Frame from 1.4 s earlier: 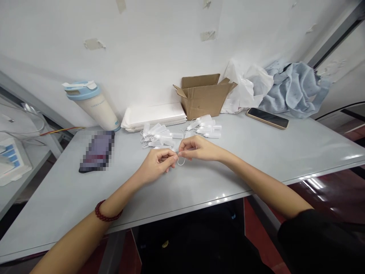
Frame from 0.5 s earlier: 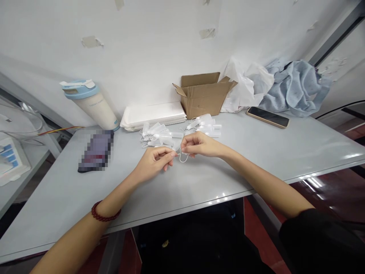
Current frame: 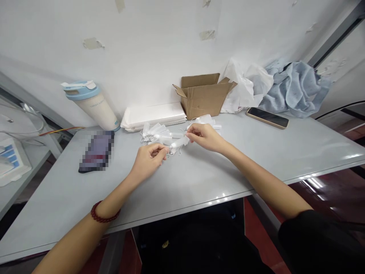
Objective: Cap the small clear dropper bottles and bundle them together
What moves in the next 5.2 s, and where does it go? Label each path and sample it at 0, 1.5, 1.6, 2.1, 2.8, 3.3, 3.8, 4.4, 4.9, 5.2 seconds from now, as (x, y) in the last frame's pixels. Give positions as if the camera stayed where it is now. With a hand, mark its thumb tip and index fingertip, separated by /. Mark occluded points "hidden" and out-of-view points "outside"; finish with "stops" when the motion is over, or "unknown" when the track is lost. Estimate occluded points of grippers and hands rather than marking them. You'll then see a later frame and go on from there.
small clear dropper bottle: hidden (188, 145) (187, 146) (186, 147) (186, 149) (185, 147) (186, 148) (185, 149) (184, 152) (184, 153)
left hand: (169, 149)/(168, 156) (167, 145)/(168, 152) (168, 146)/(169, 155) (173, 148)/(173, 156) (173, 147)/(173, 154) (172, 147)/(172, 154) (172, 148)/(173, 155) (172, 150)/(174, 157) (175, 153)/(174, 162) (175, 154)/(174, 164)
right hand: (187, 135)/(188, 138) (189, 149)/(185, 146) (189, 150)/(185, 147) (186, 151)/(184, 148) (185, 153)/(182, 149) (185, 152)/(182, 149) (185, 152)/(183, 149) (182, 154)/(182, 150) (181, 156)/(181, 153) (180, 156)/(181, 153)

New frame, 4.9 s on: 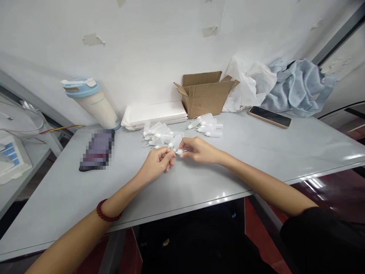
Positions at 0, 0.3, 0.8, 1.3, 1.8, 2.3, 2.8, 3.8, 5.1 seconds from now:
small clear dropper bottle: (176, 141) (176, 141) (176, 141) (176, 141) (176, 141) (176, 141) (176, 141) (179, 145) (180, 146)
small clear dropper bottle: (185, 151) (185, 152) (186, 148) (185, 151) (184, 148) (185, 147) (183, 149) (183, 154) (186, 161)
small clear dropper bottle: hidden hidden hidden hidden hidden hidden hidden (213, 134) (206, 130)
left hand: (176, 152)/(175, 161) (176, 153)/(175, 163) (175, 147)/(174, 156) (177, 153)/(173, 161) (175, 148)/(173, 158) (174, 147)/(171, 157) (163, 141)/(163, 147) (168, 145)/(166, 153) (169, 145)/(165, 159)
right hand: (182, 155)/(182, 152) (181, 155)/(182, 152) (181, 153)/(183, 149) (181, 156)/(181, 153) (180, 153)/(182, 150) (179, 151)/(181, 147) (179, 150)/(174, 135) (181, 158)/(179, 145) (205, 132)/(202, 127)

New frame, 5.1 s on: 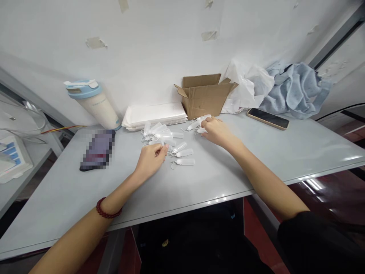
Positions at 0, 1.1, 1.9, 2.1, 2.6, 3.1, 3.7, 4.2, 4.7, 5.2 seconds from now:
small clear dropper bottle: (205, 131) (204, 133) (190, 137) (188, 140) (187, 143) (186, 144) (187, 146) (186, 150) (185, 150) (184, 147)
left hand: (169, 146)/(165, 159) (169, 146)/(165, 159) (170, 145)/(170, 151) (168, 147)/(172, 147) (172, 148)/(173, 154) (175, 150)/(177, 155) (177, 153)/(176, 161) (176, 158)/(175, 167) (177, 157)/(176, 166) (176, 152)/(177, 156)
right hand: (204, 133)/(202, 128) (202, 135)/(201, 132) (188, 138)/(187, 141) (187, 142)/(186, 144) (187, 144)/(185, 145) (185, 146)/(183, 148) (185, 148)/(184, 150) (184, 153)/(184, 154) (184, 153)/(184, 154) (182, 147)/(183, 151)

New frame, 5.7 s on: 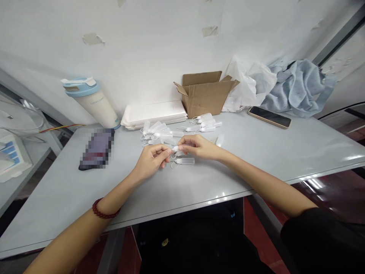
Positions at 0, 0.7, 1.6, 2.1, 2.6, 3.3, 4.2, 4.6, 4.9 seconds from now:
small clear dropper bottle: (195, 129) (195, 129) (195, 129) (195, 129) (194, 129) (195, 132) (190, 137) (189, 140) (187, 143)
left hand: (173, 150)/(170, 159) (174, 153)/(173, 159) (173, 152)/(172, 157) (173, 152)/(172, 157) (171, 147)/(169, 151) (165, 141)/(162, 146) (170, 144)/(171, 148) (174, 148)/(174, 153) (178, 152)/(178, 156)
right hand: (178, 148)/(179, 151) (178, 150)/(179, 152) (178, 149)/(179, 151) (178, 150)/(179, 152) (190, 129)/(189, 129) (195, 134)/(189, 131) (185, 135)/(182, 139) (183, 136)/(183, 142) (181, 139)/(182, 143)

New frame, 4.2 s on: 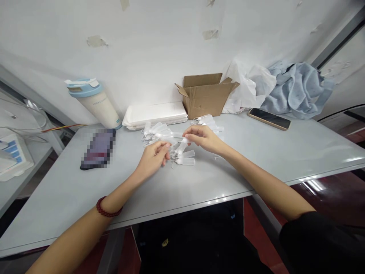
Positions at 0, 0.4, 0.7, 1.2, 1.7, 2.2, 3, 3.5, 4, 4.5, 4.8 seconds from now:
small clear dropper bottle: (190, 138) (190, 140) (188, 143) (186, 145) (186, 146) (184, 148) (182, 142) (182, 145) stops
left hand: (171, 144)/(172, 148) (175, 148)/(175, 153) (178, 152)/(179, 156) (179, 152)/(179, 158) (178, 153)/(178, 160) (178, 156)/(179, 162) (170, 144)/(167, 150) (173, 149)/(171, 155) (172, 151)/(171, 156) (167, 142)/(171, 151) (174, 148)/(171, 155)
right hand: (186, 136)/(183, 139) (183, 137)/(183, 142) (182, 139)/(183, 143) (181, 141)/(181, 146) (181, 144)/(180, 146) (181, 147)/(178, 148) (180, 142)/(181, 145) (180, 145)/(181, 148) (180, 147)/(180, 149) (180, 144)/(181, 146) (182, 148)/(183, 145)

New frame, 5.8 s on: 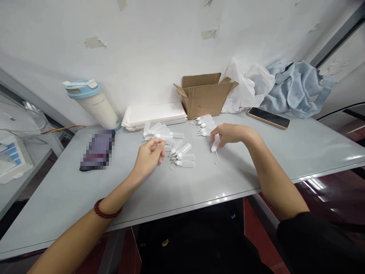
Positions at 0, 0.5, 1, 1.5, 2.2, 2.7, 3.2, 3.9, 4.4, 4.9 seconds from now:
small clear dropper bottle: (216, 143) (194, 141) (187, 143) (185, 148) (182, 143) stops
left hand: (166, 143)/(166, 144) (170, 145)/(171, 148) (167, 141)/(171, 145) (167, 142)/(170, 146) (169, 144)/(173, 148) (170, 145)/(174, 149) (171, 147)/(174, 152) (172, 147)/(175, 153) (172, 147)/(171, 149) (172, 149)/(172, 153)
right hand: (220, 147)/(213, 144) (198, 149)/(201, 144) (189, 150)/(193, 147) (188, 154)/(191, 152) (183, 147)/(186, 147) (183, 148)/(187, 148) (182, 149)/(194, 151) (181, 149)/(189, 152) (182, 148)/(184, 146) (183, 148)/(183, 149)

